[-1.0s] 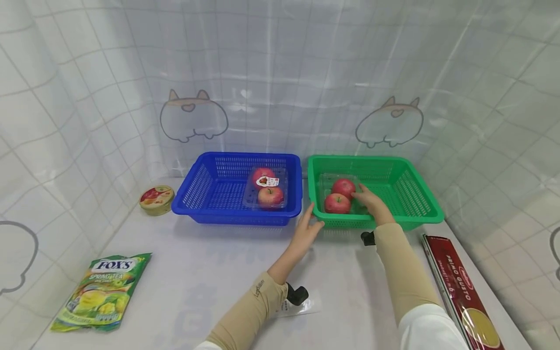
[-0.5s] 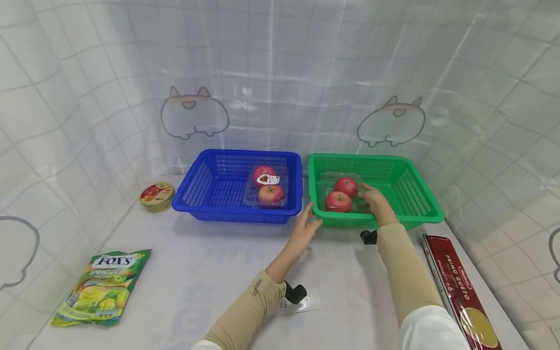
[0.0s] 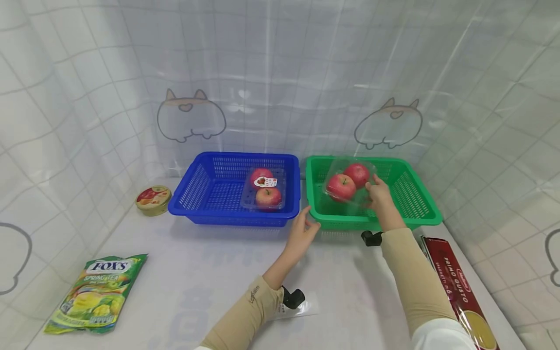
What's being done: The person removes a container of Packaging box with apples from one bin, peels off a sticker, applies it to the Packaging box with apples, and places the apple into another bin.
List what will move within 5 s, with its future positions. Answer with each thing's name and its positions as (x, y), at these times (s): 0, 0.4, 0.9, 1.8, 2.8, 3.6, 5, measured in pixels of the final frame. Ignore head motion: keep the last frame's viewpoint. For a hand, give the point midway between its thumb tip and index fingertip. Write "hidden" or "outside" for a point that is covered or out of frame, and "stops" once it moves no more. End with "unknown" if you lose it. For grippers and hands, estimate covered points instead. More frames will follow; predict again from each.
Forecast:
clear plastic box with two apples: (347, 182) (339, 175) (320, 178) (307, 181) (305, 201) (303, 227) (300, 255)
left hand: (308, 215) (310, 200) (296, 185) (272, 186) (260, 196) (257, 221) (257, 253)
right hand: (366, 178) (358, 174) (339, 180) (344, 181) (335, 186) (333, 215) (324, 244)

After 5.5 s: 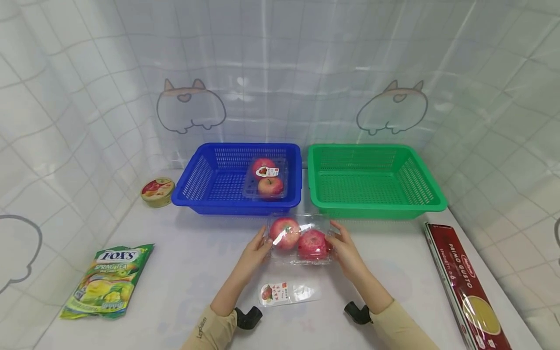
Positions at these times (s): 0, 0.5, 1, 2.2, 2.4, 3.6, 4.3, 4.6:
white fruit label sticker: (275, 292) (275, 292) (275, 292) (280, 287) (282, 286) (285, 290) (294, 263) (300, 241)
left hand: (260, 236) (246, 245) (267, 292) (271, 285) (266, 280) (267, 276) (258, 280) (249, 267)
right hand: (322, 231) (331, 228) (298, 254) (274, 284) (276, 281) (275, 287) (290, 260) (300, 236)

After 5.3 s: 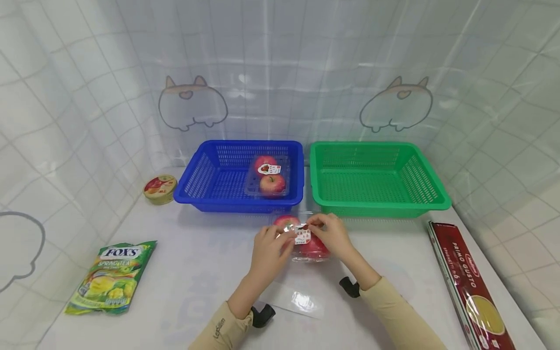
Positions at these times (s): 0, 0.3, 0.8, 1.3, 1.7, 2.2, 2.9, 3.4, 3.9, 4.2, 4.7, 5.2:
clear plastic box with two apples: (301, 237) (301, 237) (301, 237) (301, 237) (301, 237) (301, 237) (300, 238) (304, 242) (306, 245) (303, 242) (287, 226) (270, 212)
white fruit label sticker: (302, 234) (301, 234) (301, 234) (301, 233) (301, 232) (302, 231) (301, 232) (306, 236) (311, 234) (308, 229) (289, 212) (271, 200)
left hand: (286, 241) (291, 238) (291, 235) (291, 231) (289, 230) (281, 226) (268, 226) (255, 228) (261, 229) (263, 232) (249, 227) (236, 218)
right hand: (301, 227) (300, 226) (301, 229) (298, 231) (302, 233) (311, 226) (320, 226) (323, 220) (318, 209) (310, 202) (310, 185) (294, 202)

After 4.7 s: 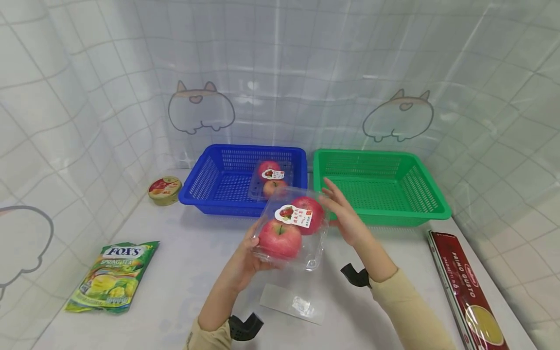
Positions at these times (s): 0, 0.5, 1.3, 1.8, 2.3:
clear plastic box with two apples: (291, 228) (276, 214) (266, 201) (248, 179) (235, 173)
white fruit label sticker: (293, 215) (277, 202) (270, 190) (252, 168) (236, 163)
left hand: (254, 228) (241, 220) (232, 207) (189, 202) (187, 201)
right hand: (315, 189) (299, 206) (284, 203) (264, 181) (245, 172)

